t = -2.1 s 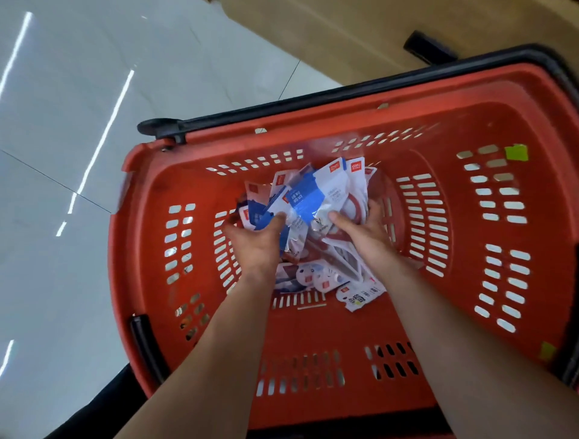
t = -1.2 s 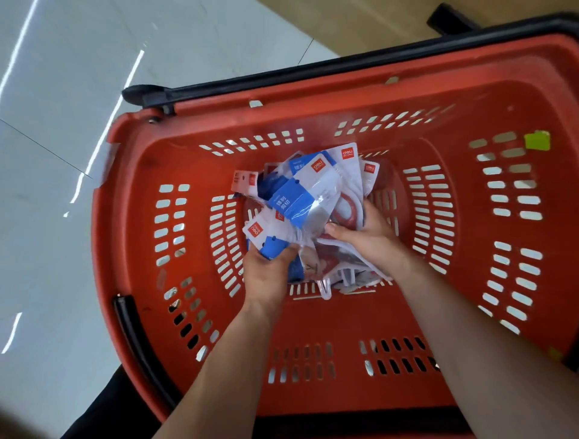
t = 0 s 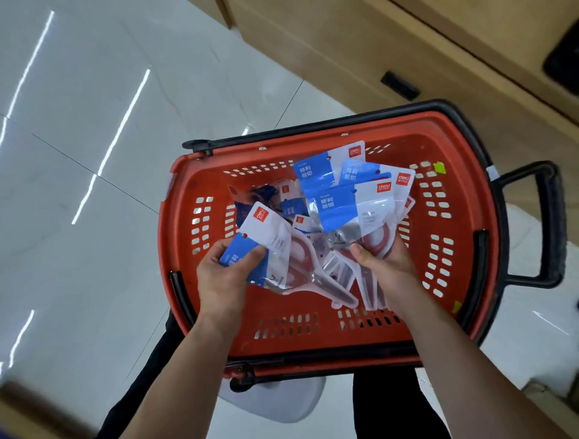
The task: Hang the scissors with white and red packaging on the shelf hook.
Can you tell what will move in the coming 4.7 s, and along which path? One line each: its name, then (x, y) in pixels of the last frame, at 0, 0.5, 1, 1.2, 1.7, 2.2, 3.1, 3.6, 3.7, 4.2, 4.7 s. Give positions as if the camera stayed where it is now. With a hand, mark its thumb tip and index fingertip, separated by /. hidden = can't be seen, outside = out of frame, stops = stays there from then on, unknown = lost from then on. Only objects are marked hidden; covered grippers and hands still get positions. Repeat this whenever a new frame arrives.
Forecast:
red-handled scissors in blue and white pack: (362, 228) (389, 233) (341, 233) (346, 225) (336, 216) (342, 217) (360, 218) (349, 232) (346, 227) (354, 231) (375, 241)
red-handled scissors in blue and white pack: (380, 177) (410, 163) (352, 159) (362, 149) (355, 134) (342, 131) (363, 118) (336, 140) (336, 134) (324, 123) (327, 128)
red-handled scissors in blue and white pack: (326, 172) (342, 159) (302, 154) (309, 143) (301, 129) (304, 123) (334, 107) (289, 145) (287, 140) (263, 146) (266, 147)
red-handled scissors in blue and white pack: (280, 258) (249, 221) (273, 229) (279, 226) (271, 226) (274, 233) (275, 206) (258, 205) (258, 201) hidden hidden
left hand: (263, 249)/(251, 244) (253, 216)/(243, 212) (277, 208)/(283, 211) (280, 208)/(292, 206) (269, 201)/(280, 202) (266, 202)/(274, 204) (272, 207)/(284, 191) (300, 200)/(293, 195) (326, 215)/(296, 193) (330, 245)/(307, 211) (346, 254)/(319, 214)
right hand: (349, 251)/(359, 225) (381, 262)/(384, 224) (327, 260)/(368, 212) (334, 254)/(349, 207) (329, 243)/(327, 205) (331, 238)/(326, 203) (345, 236)/(340, 210) (341, 254)/(327, 237) (338, 249)/(324, 232) (345, 248)/(329, 227) (366, 261)/(352, 234)

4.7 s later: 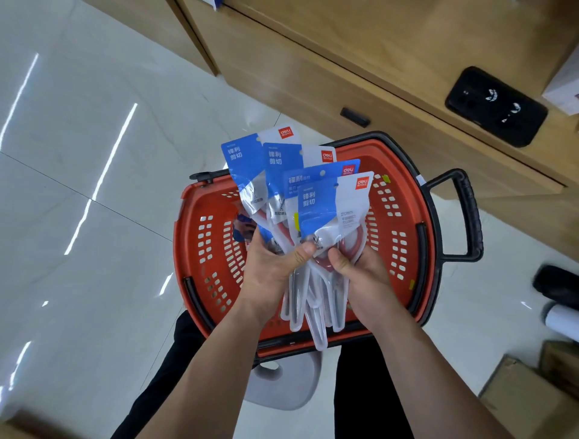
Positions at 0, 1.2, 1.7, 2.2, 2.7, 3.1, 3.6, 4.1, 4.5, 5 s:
left hand: (314, 244)/(295, 220) (96, 99)/(96, 37) unknown
right hand: (329, 249)/(320, 232) (505, 109)/(543, 16) unknown

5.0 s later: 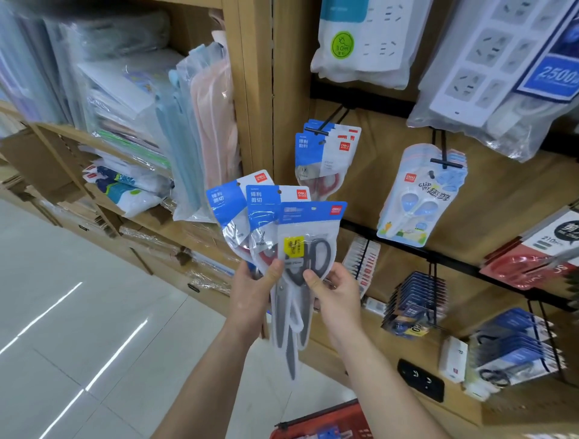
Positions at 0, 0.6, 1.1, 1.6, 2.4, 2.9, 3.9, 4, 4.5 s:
black scissors pack with yellow sticker: (306, 258) (312, 203) (309, 193) (307, 192) (322, 168) (322, 156) stops
red-handled scissors in blue and white pack: (270, 222) (253, 245) (248, 247) (245, 247) (248, 247) (272, 247) (311, 261) (313, 259) (331, 218)
red-handled scissors in blue and white pack: (235, 222) (207, 216) (202, 219) (201, 220) (205, 218) (228, 221) (263, 240) (265, 238) (246, 233)
left hand: (282, 258)/(275, 250) (254, 252)/(245, 242) (250, 256)/(241, 250) (247, 253)/(236, 248) (252, 254)/(242, 246) (273, 259)/(267, 250) (279, 251)/(280, 245) (280, 251)/(282, 248) (255, 245)/(258, 244)
right hand: (306, 271)/(310, 264) (324, 215)/(324, 213) (321, 201)/(323, 198) (319, 200)/(323, 197) (329, 177)/(332, 188) (284, 263)/(294, 250) (312, 272)/(317, 259) (313, 271)/(320, 256) (335, 231)/(341, 221)

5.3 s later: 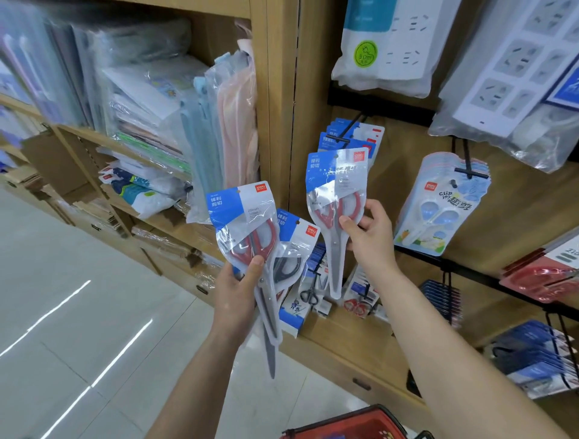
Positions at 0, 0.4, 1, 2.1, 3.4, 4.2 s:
red-handled scissors in blue and white pack: (337, 208) (341, 203) (340, 200) (348, 171) stops
red-handled scissors in blue and white pack: (250, 244) (245, 243) (249, 243) (293, 244) (331, 245) (350, 203)
black-handled scissors in blue and white pack: (289, 258) (286, 257) (290, 256) (328, 259) (294, 250) (277, 243)
red-handled scissors in blue and white pack: hidden hidden hidden hidden (261, 257) (243, 248)
left hand: (259, 253)/(260, 252) (254, 250)/(254, 249) (258, 250)/(257, 248) (299, 258)/(296, 254) (289, 267)/(274, 245) (273, 260)/(255, 240)
right hand: (340, 213)/(348, 203) (342, 208)/(353, 199) (342, 206)/(353, 199) (307, 274)/(316, 259) (326, 272)/(325, 256) (350, 232)/(351, 219)

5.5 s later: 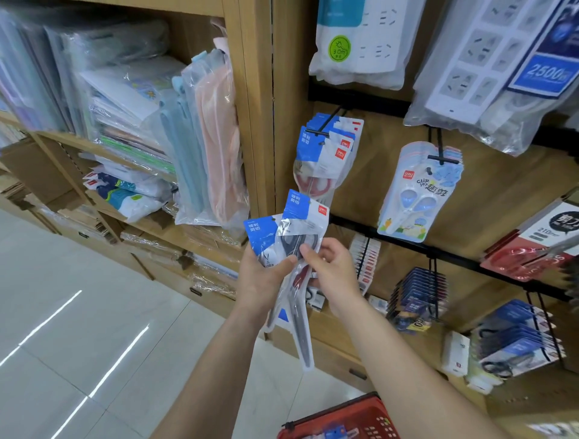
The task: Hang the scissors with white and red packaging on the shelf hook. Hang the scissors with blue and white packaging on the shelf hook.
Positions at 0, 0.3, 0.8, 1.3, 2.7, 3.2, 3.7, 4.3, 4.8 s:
black-handled scissors in blue and white pack: (299, 240) (314, 240) (322, 188) (322, 182) (322, 163) (322, 163) hidden hidden hidden
red-handled scissors in blue and white pack: (268, 244) (277, 263) (261, 258) (260, 258) (293, 243) (318, 196) (323, 195) (320, 177) (320, 177)
left hand: (295, 259)/(282, 236) (274, 249)/(274, 239) (256, 243)/(251, 232) (255, 240)/(248, 229) (287, 234)/(284, 223) (284, 229)/(271, 209) (283, 235)/(270, 212) (288, 248)/(277, 227) (342, 346)/(327, 325)
right hand: (301, 243)/(305, 241) (317, 245)/(319, 241) (328, 193)/(331, 183) (327, 188)/(333, 181) (302, 241)/(302, 234) (326, 188)/(328, 182) (330, 186)/(336, 183) (328, 195)/(332, 206) (374, 342)/(380, 337)

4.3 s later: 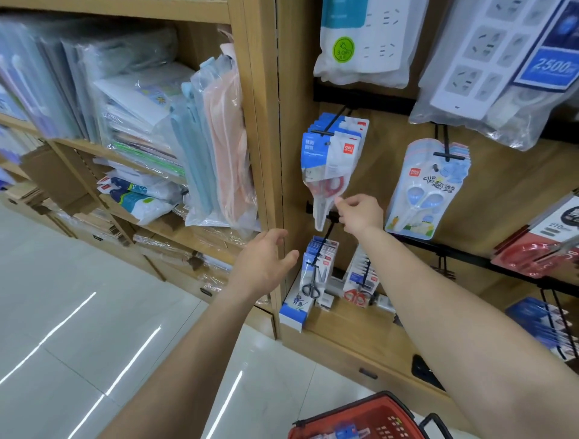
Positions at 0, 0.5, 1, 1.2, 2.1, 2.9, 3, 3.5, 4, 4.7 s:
white scissors pack with pink sticker: hidden hidden hidden hidden outside outside outside outside (337, 419) outside
left hand: (296, 247)/(285, 227) (351, 344)/(335, 323) outside outside outside outside outside outside outside outside
right hand: (335, 195)/(339, 205) (383, 340)/(389, 335) outside outside outside/(347, 433) outside outside outside outside outside

